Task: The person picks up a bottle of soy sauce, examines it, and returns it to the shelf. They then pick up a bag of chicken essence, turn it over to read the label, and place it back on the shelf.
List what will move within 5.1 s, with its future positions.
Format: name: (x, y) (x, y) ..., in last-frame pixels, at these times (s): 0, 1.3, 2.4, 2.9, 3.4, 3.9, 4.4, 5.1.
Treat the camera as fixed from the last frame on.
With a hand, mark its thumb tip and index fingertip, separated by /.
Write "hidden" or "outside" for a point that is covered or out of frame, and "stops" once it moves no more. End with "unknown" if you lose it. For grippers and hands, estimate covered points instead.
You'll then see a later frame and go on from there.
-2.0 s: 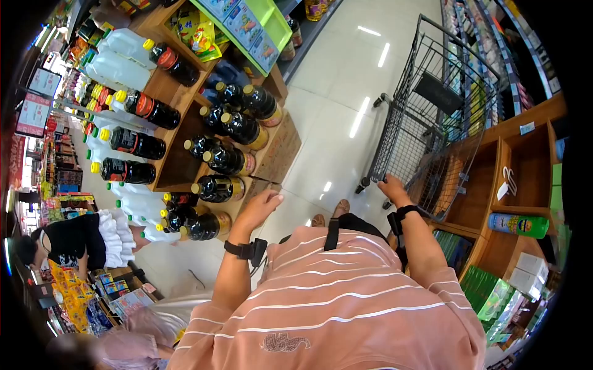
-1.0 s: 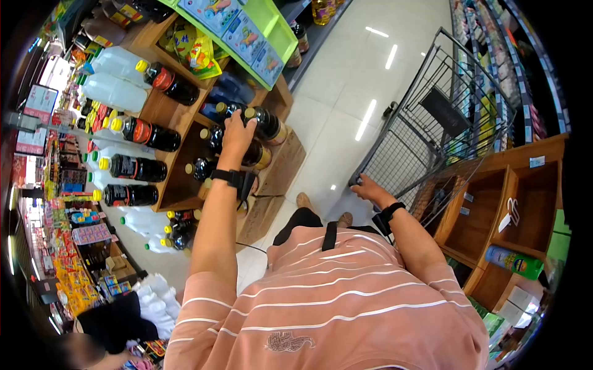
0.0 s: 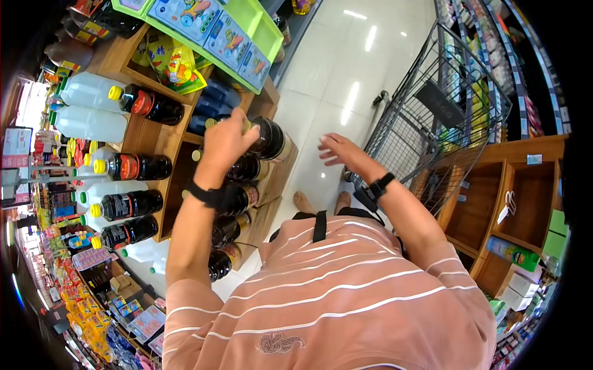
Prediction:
large soy sauce bottle with yellow label: (266, 138) (271, 133) (273, 148) (275, 144) (274, 138) (288, 139) (283, 133) (276, 134)
left hand: (257, 128)/(240, 121) (232, 56)/(223, 79) (225, 79)/(215, 104) (240, 81)/(220, 96) (254, 145)/(242, 119) (248, 167)/(252, 145) (228, 143)/(238, 125) (229, 134)/(237, 112)
right hand: (322, 137)/(320, 139) (311, 129)/(286, 149) (317, 143)/(296, 164) (317, 138)/(295, 154) (328, 116)/(304, 125) (340, 112)/(323, 114) (331, 123)/(324, 124) (325, 131)/(318, 133)

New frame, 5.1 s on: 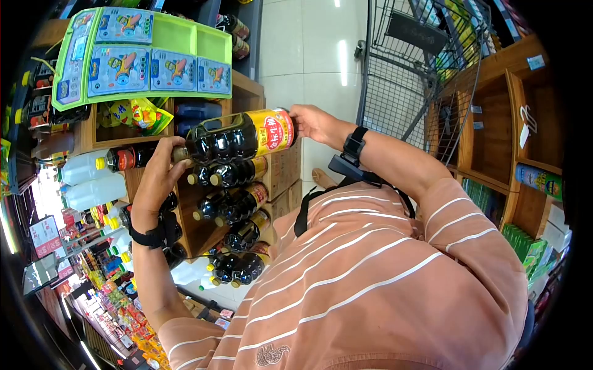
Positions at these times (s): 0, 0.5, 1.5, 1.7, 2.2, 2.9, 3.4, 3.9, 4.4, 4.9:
large soy sauce bottle with yellow label: (239, 172) (239, 172) (239, 172) (239, 172) (239, 172) (239, 172) (243, 170) (245, 179) (222, 192) (196, 161)
left hand: (186, 163)/(182, 142) (203, 142)/(192, 134) (206, 130)/(196, 136) (211, 132)/(202, 139) (219, 134)/(212, 141) (226, 143)/(213, 142) (226, 175)/(213, 173) (228, 186)/(216, 184) (182, 218)/(167, 207) (124, 189)/(118, 168)
right hand: (287, 113)/(282, 117) (283, 105)/(277, 118) (295, 107)/(295, 118) (301, 111)/(299, 122) (313, 111)/(312, 121) (318, 119)/(317, 127) (306, 130)/(305, 137) (291, 142)/(292, 148) (248, 155)/(246, 171) (257, 130)/(244, 137)

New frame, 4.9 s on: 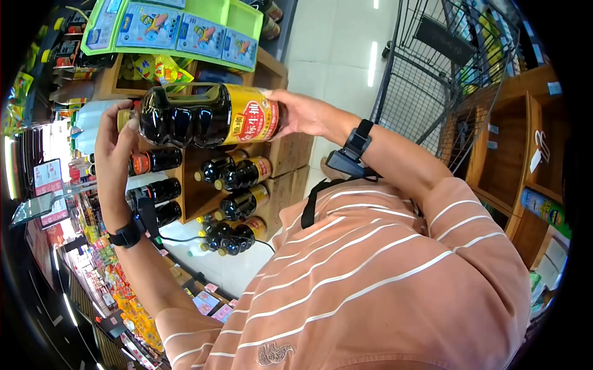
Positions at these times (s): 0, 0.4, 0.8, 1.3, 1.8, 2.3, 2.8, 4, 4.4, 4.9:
large soy sauce bottle with yellow label: (206, 117) (209, 110) (190, 106) (198, 103) (219, 115) (212, 107) (221, 116) (244, 147) (241, 143) (245, 142)
left hand: (132, 119)/(131, 102) (127, 102)/(129, 89) (99, 94)/(104, 99) (95, 73)/(106, 91) (106, 75)/(115, 96) (106, 68)/(112, 99) (135, 81)/(134, 111) (211, 140)/(198, 144) (222, 141)/(210, 142) (229, 138)/(218, 139)
right hand: (267, 92)/(254, 99) (273, 89)/(260, 98) (278, 76)/(256, 92) (284, 71)/(259, 84) (289, 78)/(264, 99) (292, 80)/(268, 93) (287, 89)/(268, 111) (273, 123)/(276, 136) (296, 108)/(296, 123) (305, 109)/(304, 123)

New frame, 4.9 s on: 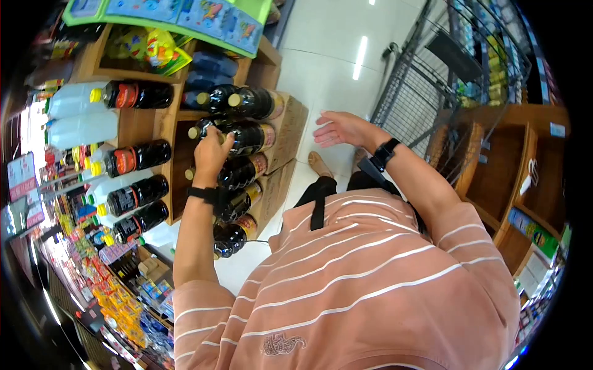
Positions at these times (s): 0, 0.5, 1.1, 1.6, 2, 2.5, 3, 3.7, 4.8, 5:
soy sauce bottle with red label and yellow cap: (134, 158) (134, 158) (134, 158) (139, 155) (140, 153) (142, 159) (170, 135) (182, 127) (189, 130) (190, 129)
left hand: (232, 135)/(218, 135) (233, 136)/(219, 136) (157, 151)/(145, 148) (96, 162)/(88, 171) (102, 164)/(103, 164) (80, 192)/(83, 180) (75, 170)/(88, 152) (77, 160)/(91, 137) (80, 170)/(97, 150) (85, 164)/(98, 142)
right hand: (323, 111)/(318, 125) (326, 111)/(321, 124) (311, 94)/(304, 105) (273, 98)/(267, 110) (254, 115)/(250, 126) (173, 135)/(184, 130) (164, 152)/(165, 159) (178, 143)/(179, 152) (186, 140)/(181, 174) (183, 138)/(178, 181)

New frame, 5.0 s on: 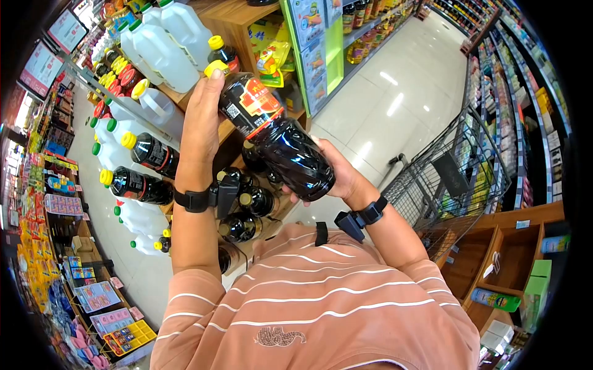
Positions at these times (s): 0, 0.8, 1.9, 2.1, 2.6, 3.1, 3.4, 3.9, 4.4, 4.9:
soy sauce bottle with red label and yellow cap: (275, 134) (268, 140) (253, 128) (254, 125) (261, 118) (256, 121) (244, 130) (186, 103) (192, 109) (195, 108)
left hand: (215, 72)/(230, 73) (211, 75)/(228, 75) (185, 66)/(214, 63) (185, 67)/(213, 67) (190, 74)/(211, 72) (196, 70)/(218, 68) (192, 77)/(205, 79) (166, 66)/(161, 71) (176, 78)/(168, 79) (169, 78)/(154, 75)
right hand: (316, 133)/(279, 161) (309, 143)/(281, 155) (311, 136)/(275, 158) (310, 141)/(290, 145) (305, 150)/(314, 117) (309, 122)/(281, 149) (289, 131)/(265, 160) (315, 129)/(295, 148) (323, 132)/(301, 151) (322, 132)/(301, 150)

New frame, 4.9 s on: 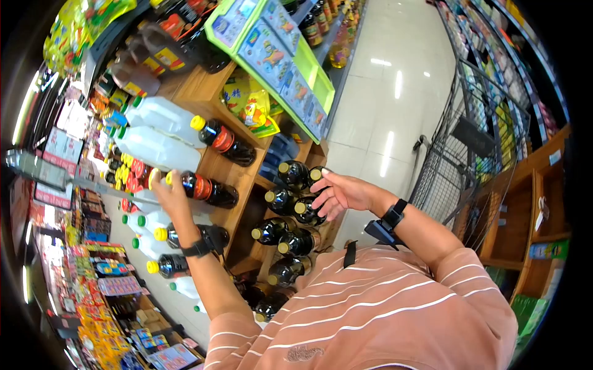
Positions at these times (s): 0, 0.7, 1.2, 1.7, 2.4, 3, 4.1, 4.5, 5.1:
soy sauce bottle with red label and yellow cap: (226, 142) (242, 138) (238, 144) (237, 152) (272, 186) (286, 180) (293, 182) stops
left hand: (172, 171)/(158, 171) (205, 120)/(199, 111) (210, 131)/(199, 129) (223, 141)/(213, 136) (219, 139)/(233, 142) (230, 137)/(243, 135) (233, 136)/(246, 138) (234, 135)/(245, 139) (230, 140)/(246, 138)
right hand: (325, 170)/(313, 192) (354, 159)/(338, 177) (346, 160)/(332, 181) (338, 167)/(325, 188) (310, 173)/(290, 184) (323, 172)/(302, 195) (329, 174)/(307, 209) (327, 177)/(305, 212) (327, 177)/(306, 201)

